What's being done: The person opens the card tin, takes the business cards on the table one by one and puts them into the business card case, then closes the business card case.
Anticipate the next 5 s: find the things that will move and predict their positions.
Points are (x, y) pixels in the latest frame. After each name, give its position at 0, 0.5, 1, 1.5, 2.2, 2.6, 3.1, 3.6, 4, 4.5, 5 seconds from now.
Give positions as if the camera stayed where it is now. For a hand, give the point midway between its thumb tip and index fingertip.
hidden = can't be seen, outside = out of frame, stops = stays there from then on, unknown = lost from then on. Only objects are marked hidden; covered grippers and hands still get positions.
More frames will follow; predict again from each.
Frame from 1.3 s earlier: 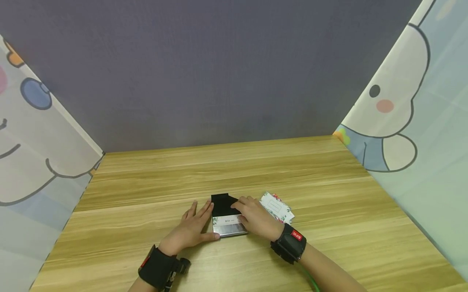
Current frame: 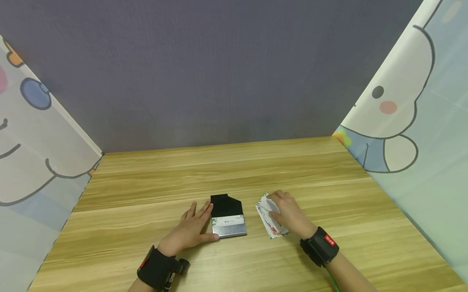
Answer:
white business card with green patterned border: (271, 204) (272, 204) (272, 204) (271, 203) (270, 203) (265, 203) (253, 202) (238, 204) (230, 206) (227, 211) (226, 216)
right hand: (269, 209) (274, 210) (274, 210) (273, 208) (276, 200) (271, 199) (259, 199) (243, 199) (233, 202) (228, 206) (227, 212)

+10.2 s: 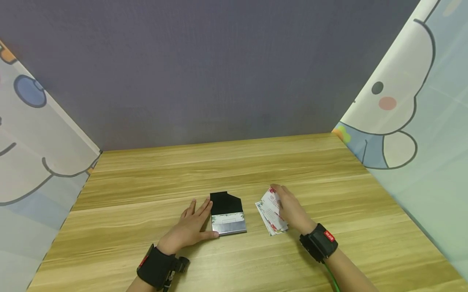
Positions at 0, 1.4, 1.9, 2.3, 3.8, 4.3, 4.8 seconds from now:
white business card with red flowers: hidden (253, 196) (240, 198) (232, 200) (225, 211) (225, 214) (224, 216)

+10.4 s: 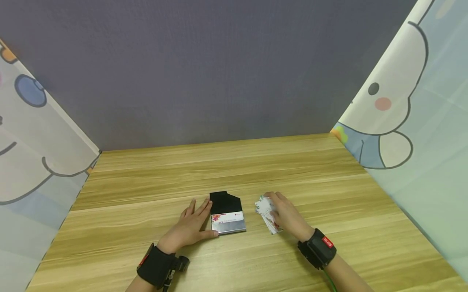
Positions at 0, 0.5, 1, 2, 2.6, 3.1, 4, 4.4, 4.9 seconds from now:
white business card with green leaf corners: (267, 206) (265, 204) (256, 203) (233, 205) (225, 209) (224, 210) (224, 214) stops
right hand: (269, 208) (268, 201) (259, 200) (235, 200) (226, 204) (224, 206) (224, 212) (226, 213) (227, 218)

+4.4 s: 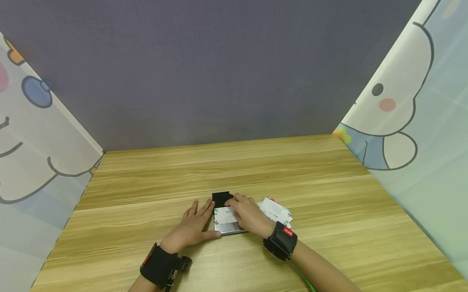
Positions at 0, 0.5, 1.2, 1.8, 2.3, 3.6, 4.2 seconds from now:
right hand: (228, 214) (229, 218) (230, 220) (245, 213) (259, 212) (273, 212) (273, 212)

